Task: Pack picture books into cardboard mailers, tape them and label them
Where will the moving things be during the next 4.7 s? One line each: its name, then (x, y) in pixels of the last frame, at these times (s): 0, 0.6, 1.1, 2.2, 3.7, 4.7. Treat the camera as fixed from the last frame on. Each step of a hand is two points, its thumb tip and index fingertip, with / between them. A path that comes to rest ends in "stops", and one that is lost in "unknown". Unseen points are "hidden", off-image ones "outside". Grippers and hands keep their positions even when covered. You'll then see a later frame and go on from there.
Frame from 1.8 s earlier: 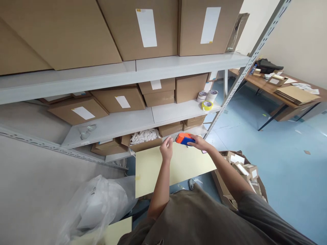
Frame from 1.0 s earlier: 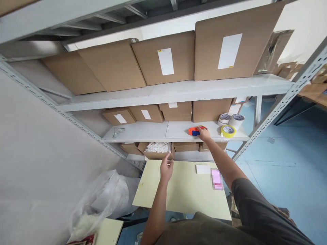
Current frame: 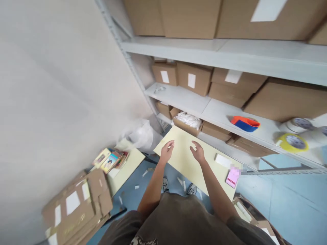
small blue and yellow picture book: (110, 162) (110, 162) (108, 167) (133, 150) (190, 134) (196, 136)
left hand: (173, 144)/(174, 143) (103, 167)/(107, 167) (100, 171)/(101, 171) (128, 155)/(129, 151) (186, 138)/(191, 131) (191, 137)/(195, 130)
right hand: (190, 147)/(190, 142) (124, 154)/(124, 149) (115, 165)/(113, 159) (137, 147)/(142, 143) (191, 143)/(196, 137) (199, 145)/(204, 139)

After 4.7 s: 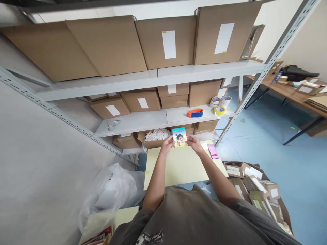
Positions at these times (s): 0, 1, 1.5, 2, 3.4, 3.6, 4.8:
orange and blue tape dispenser: (195, 114) (195, 114) (195, 114) (195, 114) hidden (193, 112) (203, 157)
small blue and yellow picture book: (179, 137) (173, 159) (163, 157) (152, 155) stops
left hand: (177, 141)/(175, 134) (169, 164)/(169, 162) (163, 162)/(163, 159) (151, 159)/(150, 154) (189, 129)/(186, 126) (182, 131)/(180, 128) (182, 154)/(181, 151)
right hand: (185, 141)/(185, 136) (176, 163)/(177, 161) (165, 159)/(165, 159) (157, 158)/(157, 155) unknown

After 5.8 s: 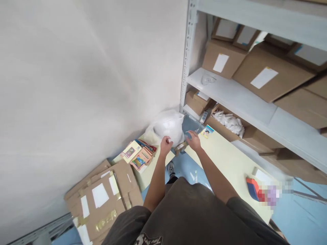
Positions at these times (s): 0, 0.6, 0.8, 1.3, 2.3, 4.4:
white foam wrapping sheet: hidden hidden hidden hidden (168, 136) (220, 159)
left hand: (171, 142)/(170, 139) (157, 129)/(154, 124) (153, 123)/(153, 119) (162, 127)/(160, 124) (167, 135)/(167, 133) (204, 145)/(202, 147)
right hand: (187, 137)/(187, 132) (169, 126)/(169, 119) (169, 116)/(169, 108) (167, 125)/(167, 118) (172, 137)/(169, 133) (239, 178)/(239, 175)

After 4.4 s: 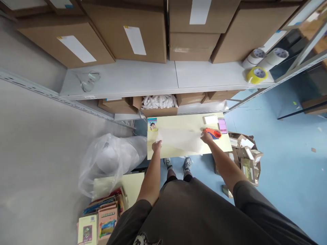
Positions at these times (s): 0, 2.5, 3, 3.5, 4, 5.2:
small blue and yellow picture book: (152, 125) (163, 138) (167, 143) (165, 141) (171, 142) (175, 140)
right hand: (202, 138)/(201, 135) (166, 140)/(167, 141) (170, 147)/(171, 143) (164, 145)/(164, 145) (176, 145)/(176, 145) (182, 142)/(180, 142)

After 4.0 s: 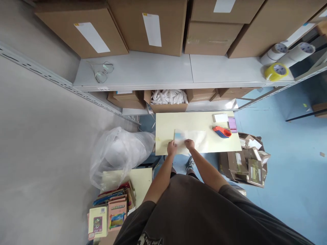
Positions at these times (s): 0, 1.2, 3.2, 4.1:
white foam wrapping sheet: (188, 140) (187, 138) hidden (167, 124)
left hand: (176, 145)/(176, 141) (189, 145)/(187, 141) unknown
right hand: (184, 141)/(184, 141) (191, 138)/(189, 138) (169, 118)/(168, 118) (162, 153)/(156, 146)

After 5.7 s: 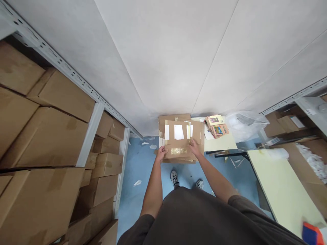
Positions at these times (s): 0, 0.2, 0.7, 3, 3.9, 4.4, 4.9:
small cardboard mailer with white labels: (178, 139) (184, 138) (256, 140) outside outside (326, 186) (318, 186)
left hand: (170, 149)/(167, 148) (175, 148)/(173, 146) (221, 146)/(216, 138) (303, 173)/(300, 167) (304, 170)/(305, 172) (302, 173)/(303, 173) (294, 173)/(297, 173)
right hand: (187, 145)/(188, 138) (193, 146)/(194, 140) (247, 154)/(244, 148) (315, 198)/(320, 201) (317, 198)/(309, 200) (313, 197)/(308, 200) (307, 198)/(300, 198)

